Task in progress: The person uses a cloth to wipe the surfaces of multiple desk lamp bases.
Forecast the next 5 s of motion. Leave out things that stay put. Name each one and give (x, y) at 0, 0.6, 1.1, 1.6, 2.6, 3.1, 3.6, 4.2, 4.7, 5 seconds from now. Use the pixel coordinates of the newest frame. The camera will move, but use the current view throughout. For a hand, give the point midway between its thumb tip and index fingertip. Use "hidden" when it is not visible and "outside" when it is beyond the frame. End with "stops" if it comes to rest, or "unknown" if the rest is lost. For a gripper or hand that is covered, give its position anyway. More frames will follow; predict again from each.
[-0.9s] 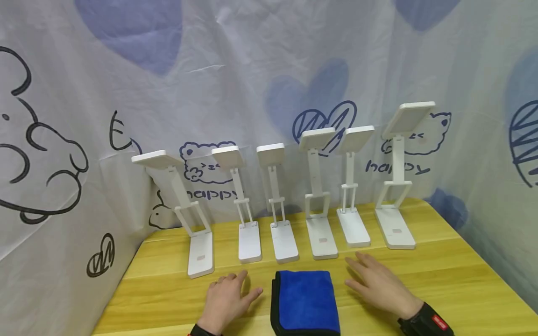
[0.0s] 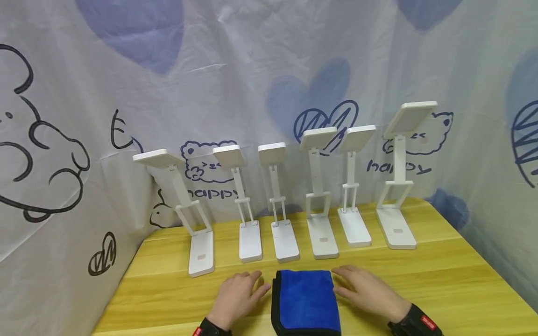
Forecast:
blue cloth with black trim: (306, 301) (305, 302) (305, 304) (302, 303) (274, 302) (236, 291) (217, 294) (195, 298) (177, 300) (162, 296)
left hand: (264, 276) (276, 281) (283, 278) (280, 292) (259, 283) (223, 271) unknown
right hand: (326, 274) (316, 285) (312, 292) (308, 290) (289, 286) (266, 295) (241, 288) (233, 278) (222, 284) (212, 284)

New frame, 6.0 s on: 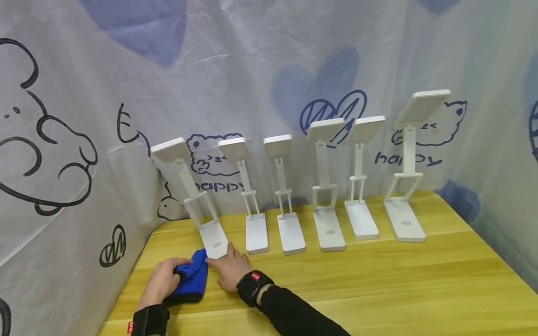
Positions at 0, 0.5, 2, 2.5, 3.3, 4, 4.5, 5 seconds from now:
white folding desk lamp: (195, 197) (196, 197) (199, 205) (202, 205) (204, 212) (204, 215) (205, 219) (210, 220)
right hand: (213, 265) (213, 261) (216, 275) (211, 273) (217, 278) (218, 263) (231, 266) (231, 265)

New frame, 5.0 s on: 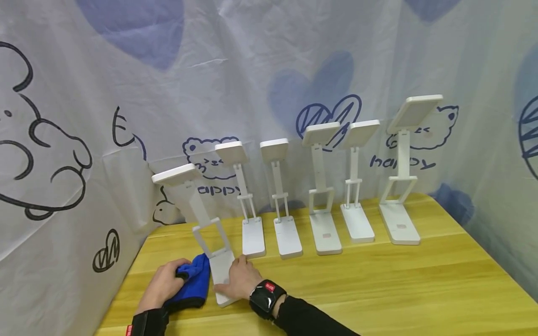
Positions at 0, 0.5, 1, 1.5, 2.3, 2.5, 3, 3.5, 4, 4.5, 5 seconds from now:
blue cloth with black trim: (193, 284) (193, 283) (190, 283) (181, 282) (200, 273) (201, 275) (207, 284) (212, 292) (229, 294) (252, 289) (268, 287)
white folding desk lamp: (206, 224) (206, 224) (207, 225) (207, 224) (206, 225) (207, 225) (210, 232) (220, 238) (237, 241) (262, 236) (276, 232)
left hand: (190, 266) (190, 267) (183, 265) (178, 263) (195, 251) (197, 250) (206, 255) (215, 260) (231, 262) (252, 260) (266, 258)
right hand: (227, 269) (224, 229) (220, 220) (219, 220) (220, 222) (220, 223) (223, 229) (233, 237) (251, 241) (272, 237) (286, 233)

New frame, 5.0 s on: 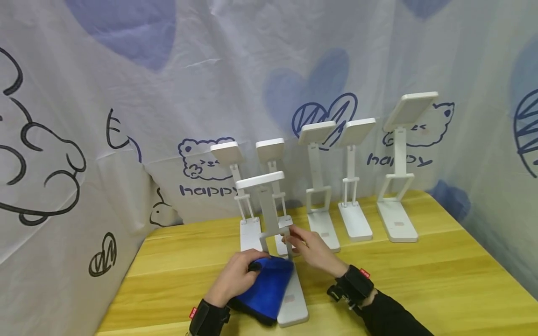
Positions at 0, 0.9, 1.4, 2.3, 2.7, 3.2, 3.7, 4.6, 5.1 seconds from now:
blue cloth with black trim: (266, 287) (284, 280) (287, 271) (288, 277) (288, 269) (289, 272) (289, 280) (287, 291) (287, 273)
white folding desk lamp: (274, 232) (283, 229) stops
left hand: (264, 258) (279, 275) (282, 268) (285, 271) (286, 265) (287, 269) (285, 277) (283, 288) (285, 269)
right hand: (283, 233) (289, 237) (290, 242) stops

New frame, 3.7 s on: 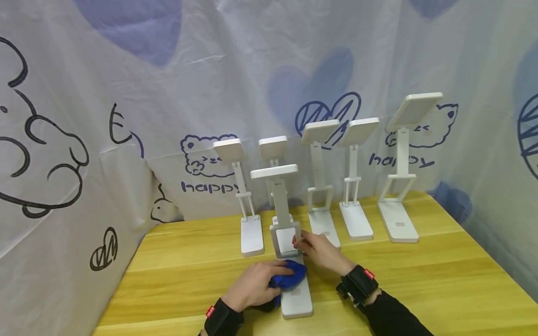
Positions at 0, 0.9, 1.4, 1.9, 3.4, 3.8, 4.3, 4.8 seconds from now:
blue cloth with black trim: (289, 278) (287, 289) (287, 271) (288, 275) (286, 270) (286, 267) (287, 274) (289, 288)
left hand: (286, 275) (283, 286) (285, 267) (286, 271) (285, 264) (285, 261) (287, 268) (287, 283)

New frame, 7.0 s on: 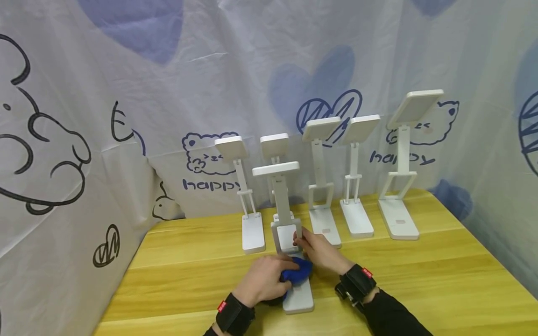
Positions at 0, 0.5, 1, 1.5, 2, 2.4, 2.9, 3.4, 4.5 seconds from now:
blue cloth with black trim: (295, 273) (293, 290) (280, 293) (281, 272) (287, 266) (294, 268) (295, 282) (287, 297) (250, 292)
left hand: (293, 270) (287, 284) (275, 283) (279, 264) (285, 260) (291, 264) (290, 276) (279, 287) (245, 282)

